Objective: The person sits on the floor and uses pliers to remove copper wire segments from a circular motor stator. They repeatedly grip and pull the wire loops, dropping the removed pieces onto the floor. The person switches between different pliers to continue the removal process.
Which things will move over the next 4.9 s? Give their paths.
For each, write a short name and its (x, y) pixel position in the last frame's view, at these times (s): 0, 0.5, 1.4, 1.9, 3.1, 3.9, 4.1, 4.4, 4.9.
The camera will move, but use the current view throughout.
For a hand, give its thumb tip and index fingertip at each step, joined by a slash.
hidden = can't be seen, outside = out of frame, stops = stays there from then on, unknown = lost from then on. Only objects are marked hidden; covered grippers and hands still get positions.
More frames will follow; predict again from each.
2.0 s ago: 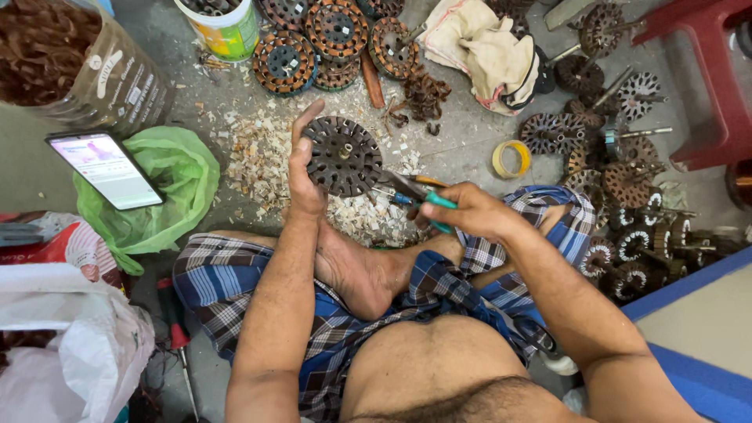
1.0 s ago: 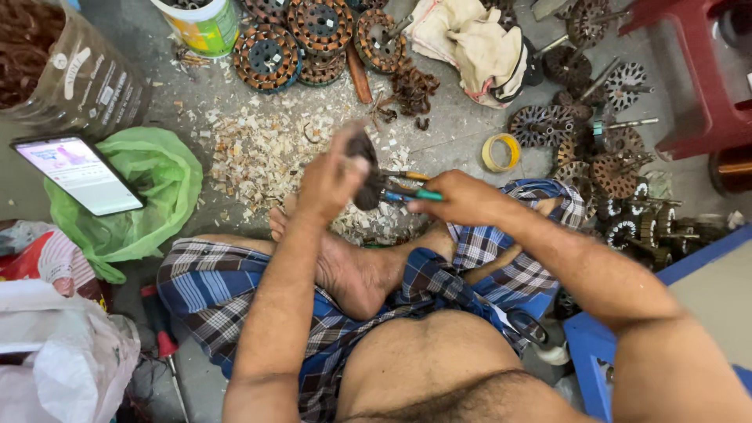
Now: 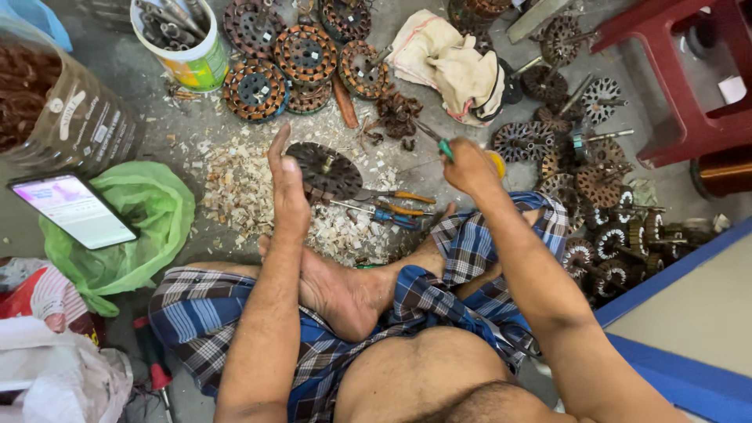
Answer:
dark round slotted motor stator: (324, 172) (323, 189) (337, 192) (334, 186) (326, 182) (325, 180) (329, 175) (321, 179) (326, 187)
teal-handled long-nose pliers: (443, 145) (395, 220) (406, 223) (459, 160) (378, 213) (442, 136) (435, 140) (441, 147) (402, 221)
left hand: (287, 159)/(284, 126) (289, 180)/(294, 137) (320, 184)/(322, 148) (310, 172)/(316, 142) (278, 157)/(308, 143) (281, 156)/(309, 142) (298, 167)/(303, 137) (268, 162)/(291, 131) (280, 167)/(304, 136)
right hand: (443, 162)/(446, 155) (396, 237)/(398, 245) (402, 238)/(420, 248) (445, 167)/(441, 180) (382, 236)/(397, 217) (433, 143)/(436, 161) (443, 155)/(445, 145) (443, 166)/(444, 155) (410, 232)/(403, 240)

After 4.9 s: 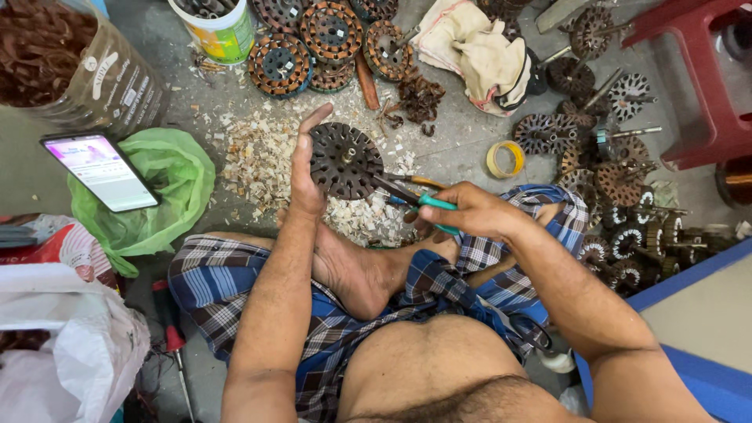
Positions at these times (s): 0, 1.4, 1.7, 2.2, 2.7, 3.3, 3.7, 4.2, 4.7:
teal-handled long-nose pliers: (418, 202) (463, 159) (457, 121) (424, 193) (404, 208) (449, 169) (455, 119) (425, 205) (409, 214)
left hand: (302, 137)/(326, 108) (325, 139)/(331, 107) (325, 136)/(303, 102) (312, 140)/(318, 102) (317, 151)/(336, 117) (361, 159)/(352, 121) (332, 143)/(320, 107) (303, 140)/(329, 112) (310, 143)/(346, 121)
right hand: (426, 213)/(418, 222) (452, 171)/(453, 185) (468, 142)/(467, 126) (426, 205)/(419, 213) (396, 217)/(394, 230) (435, 182)/(446, 198) (465, 143)/(463, 130) (426, 218)/(420, 225) (403, 223)/(405, 237)

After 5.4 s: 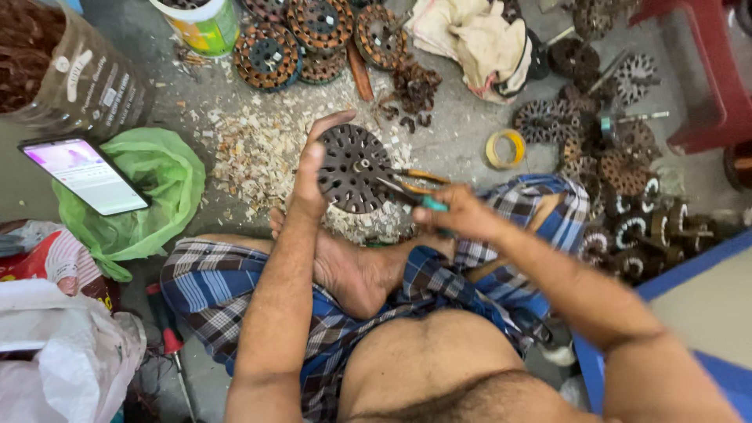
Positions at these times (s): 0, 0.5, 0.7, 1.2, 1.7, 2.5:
dark round slotted motor stator: (354, 168) (353, 161) (348, 155) (316, 129) (315, 128) (309, 126)
teal-handled long-nose pliers: (421, 201) (454, 150) (453, 119) (441, 147) (391, 168) (371, 161)
left hand: (315, 145)/(346, 116) (314, 137)/(348, 110) (310, 133)/(339, 105) (255, 118)/(313, 126) (254, 116)/(314, 121) (247, 118)/(311, 122)
right hand: (417, 216)/(428, 225) (454, 165)/(448, 186) (447, 136)/(449, 129) (439, 153)/(443, 165) (385, 181)/(393, 183) (363, 171)/(382, 185)

